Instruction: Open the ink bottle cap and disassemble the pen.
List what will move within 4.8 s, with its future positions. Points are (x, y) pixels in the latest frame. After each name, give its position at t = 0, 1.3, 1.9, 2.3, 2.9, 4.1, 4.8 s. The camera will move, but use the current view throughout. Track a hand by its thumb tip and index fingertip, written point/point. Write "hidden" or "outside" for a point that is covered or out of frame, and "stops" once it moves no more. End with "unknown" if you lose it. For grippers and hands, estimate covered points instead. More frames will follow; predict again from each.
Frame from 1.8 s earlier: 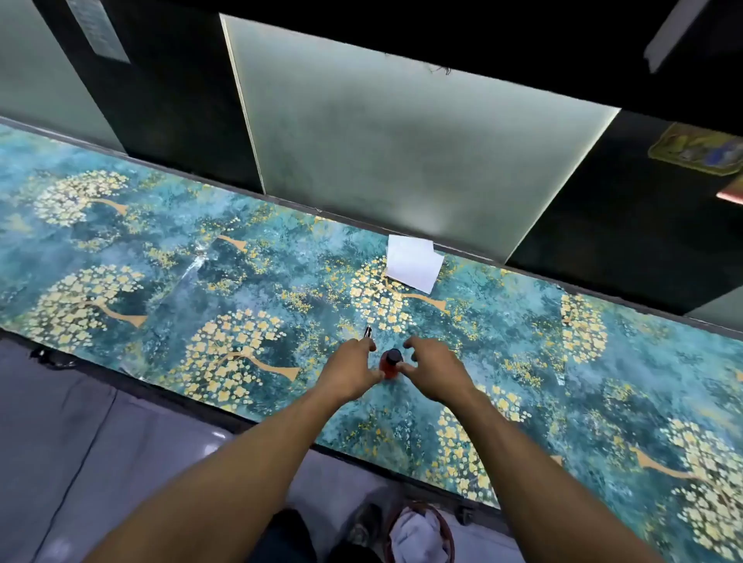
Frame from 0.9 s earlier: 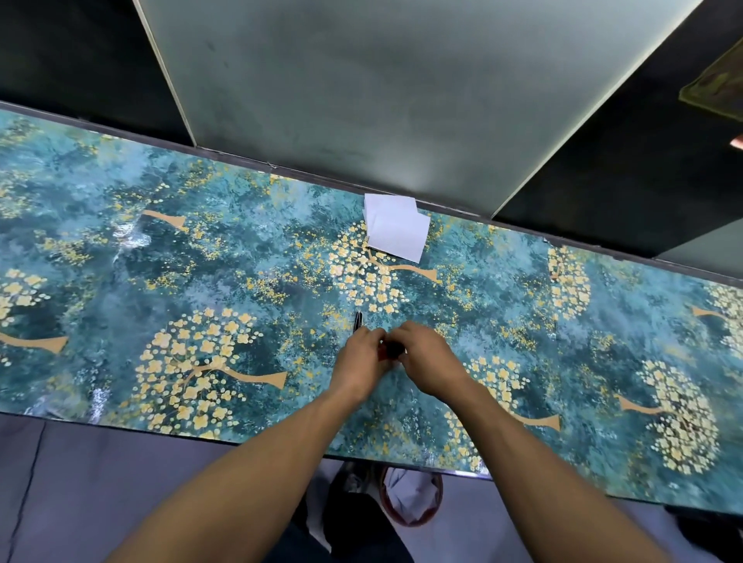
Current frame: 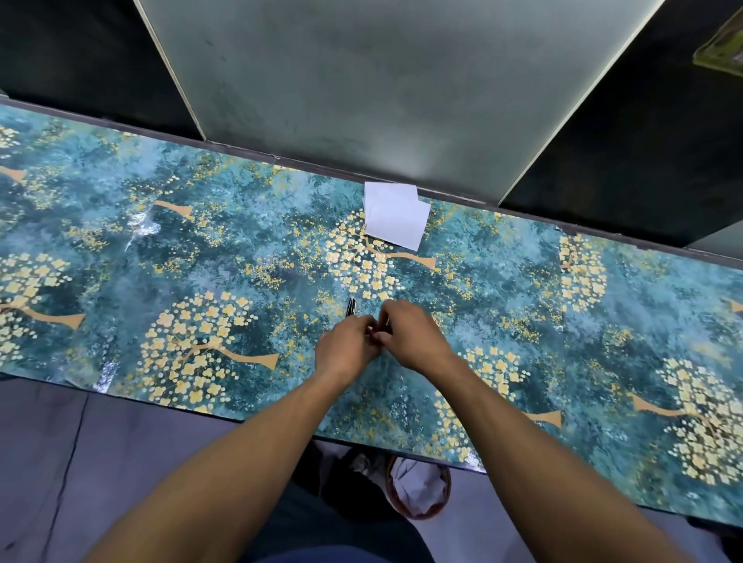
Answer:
black ink bottle cap: hidden (383, 330) (410, 328) (409, 342) stops
black pen cap with silver clip: (351, 308) (351, 308) (351, 308) (351, 308) (350, 312) (353, 276) (335, 300)
black pen barrel: hidden hidden hidden hidden (343, 336) (319, 356) (323, 336)
black pen nib section: hidden hidden hidden hidden hidden (326, 315) (330, 295)
left hand: (382, 343)/(378, 330) (381, 343)/(378, 329) (387, 344)/(377, 327) (386, 347)/(374, 319) (343, 346)/(333, 349) (328, 343)/(315, 356) (333, 321)/(319, 334)
right hand: (377, 335)/(385, 327) (378, 340)/(381, 323) (414, 338)/(413, 331) (410, 345)/(419, 323) (391, 301)/(400, 291) (343, 280)/(357, 274) (338, 260)/(347, 277)

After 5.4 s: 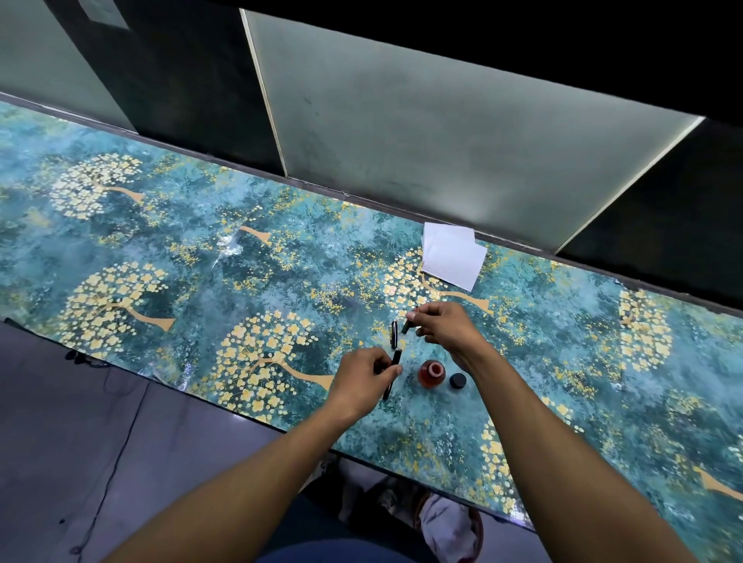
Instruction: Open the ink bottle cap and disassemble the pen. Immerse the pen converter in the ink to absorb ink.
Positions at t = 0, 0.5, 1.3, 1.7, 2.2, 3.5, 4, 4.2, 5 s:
black pen barrel: (392, 374) (374, 374) (442, 345) (440, 353) (434, 353) (390, 371) (416, 360) stops
black pen nib section: (409, 324) (405, 349) (403, 345) stops
red pen ink converter: hidden hidden hidden hidden hidden (379, 364) (425, 373) (439, 382) (448, 383)
left hand: (401, 365)/(388, 375) (385, 369)/(375, 381) (411, 336)/(418, 349) (413, 349)/(418, 356) (403, 340)/(408, 342) (373, 348)/(371, 346) (417, 354)/(415, 352) (437, 368)/(435, 367) (451, 376)/(448, 384)
right hand: (407, 316)/(410, 324) (404, 334)/(412, 332) (431, 351)/(427, 344) (427, 346)/(431, 348) (432, 356)/(435, 361) (399, 389)/(400, 389) (423, 378)/(427, 384) (446, 385)/(434, 403) (454, 386)/(454, 382)

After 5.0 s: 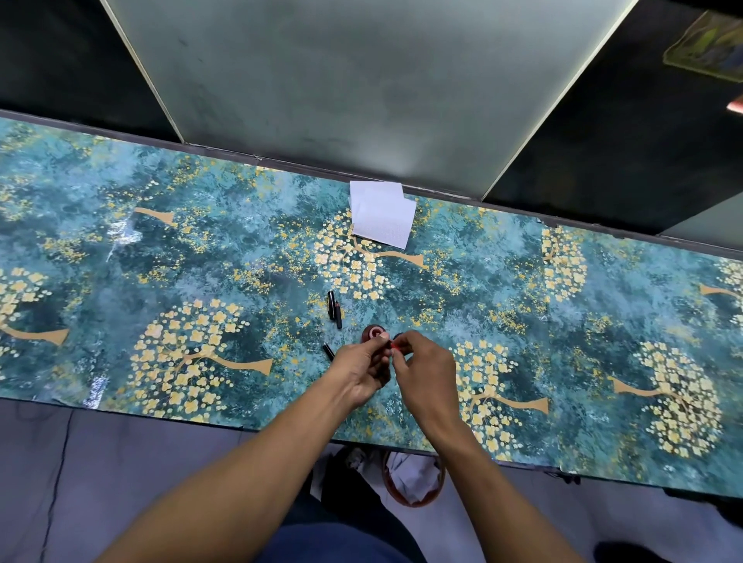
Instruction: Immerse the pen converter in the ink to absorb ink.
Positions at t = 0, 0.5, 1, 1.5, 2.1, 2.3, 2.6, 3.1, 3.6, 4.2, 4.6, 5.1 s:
right hand: (394, 348)/(394, 344) (392, 333)/(394, 333) (390, 330)/(397, 334) (389, 335)/(394, 335) (387, 334)/(392, 332) (388, 330)/(395, 330) (384, 329)/(392, 331) (392, 332)/(394, 331) (391, 334)/(394, 331) (391, 336)/(390, 327) (388, 334)/(394, 330) (389, 333)/(396, 334)

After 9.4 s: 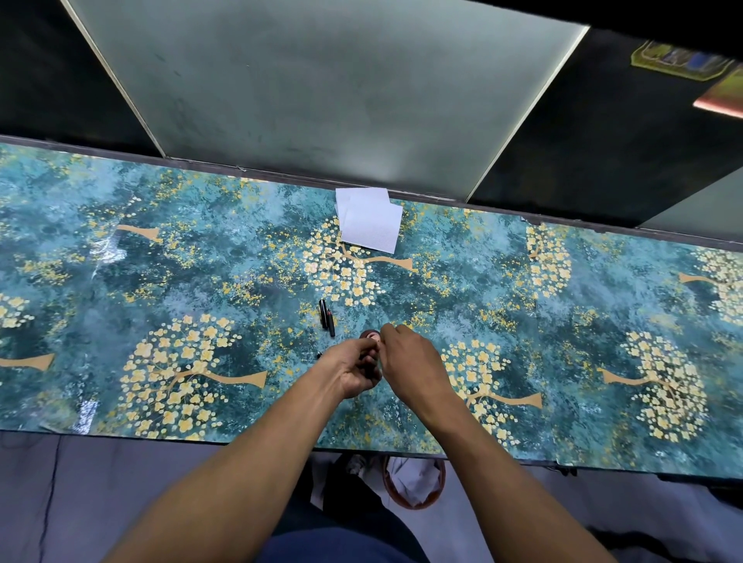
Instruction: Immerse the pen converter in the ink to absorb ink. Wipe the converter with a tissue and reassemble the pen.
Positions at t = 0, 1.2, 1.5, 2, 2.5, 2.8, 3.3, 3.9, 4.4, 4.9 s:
red pen ink converter: hidden (381, 354) (382, 356) (374, 361) (363, 357) (322, 351) (297, 336) (283, 309) (294, 302) (309, 286)
white tissue sheet: (371, 224) (371, 224) (371, 224) (371, 224) (371, 224) (371, 224) (371, 224) (371, 224) (370, 229) (359, 259)
left hand: (378, 345)/(375, 349) (380, 359)/(386, 359) (386, 356)/(387, 360) (377, 366)/(373, 366) (365, 358)/(359, 364) (327, 356)/(322, 361) (297, 343)/(299, 342) (279, 318)/(285, 315) (291, 311)/(297, 309) (303, 296)/(311, 296)
right hand: (379, 337)/(384, 335) (390, 347)/(392, 367) (390, 351)/(390, 375) (397, 347)/(406, 377) (393, 341)/(400, 362) (349, 354)/(357, 362) (345, 302)/(352, 315) (384, 243)/(392, 251) (386, 247)/(389, 252) (372, 266)/(381, 268)

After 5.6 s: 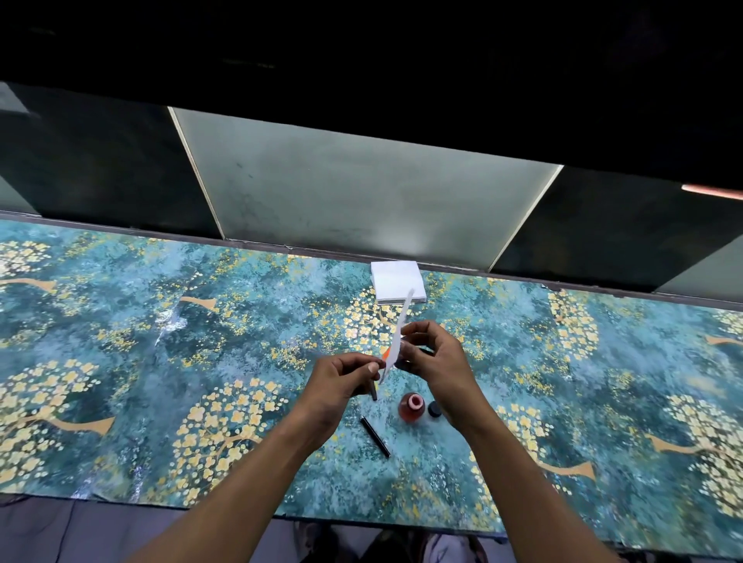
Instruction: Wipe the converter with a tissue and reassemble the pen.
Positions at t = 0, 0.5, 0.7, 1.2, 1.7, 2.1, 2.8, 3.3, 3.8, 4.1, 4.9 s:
red pen ink converter: (382, 361) (384, 362) (385, 362) hidden hidden hidden (421, 383) (401, 396) (388, 400) (376, 410) (330, 426)
white tissue sheet: (399, 332) (391, 347) (394, 344) (388, 356) (407, 365) (417, 369) (435, 359) (449, 342) (462, 350) stops
left hand: (376, 368)/(383, 368) (376, 372)/(385, 371) (374, 375)/(383, 372) (376, 382)/(383, 380) (403, 394)/(407, 392) (405, 399)/(409, 396) (414, 397)/(418, 392) (395, 411)/(399, 407) (384, 419)/(385, 413) (376, 427)/(378, 421) (337, 433)/(332, 430)
right hand: (399, 343)/(400, 343) (396, 350)/(389, 354) (403, 351)/(392, 346) (393, 365)/(387, 365) (407, 375)/(414, 383) (420, 370)/(431, 382) (440, 359)/(442, 357) (459, 352)/(457, 342) (469, 373)/(468, 382) (428, 383)/(431, 391) (378, 428)/(363, 413)

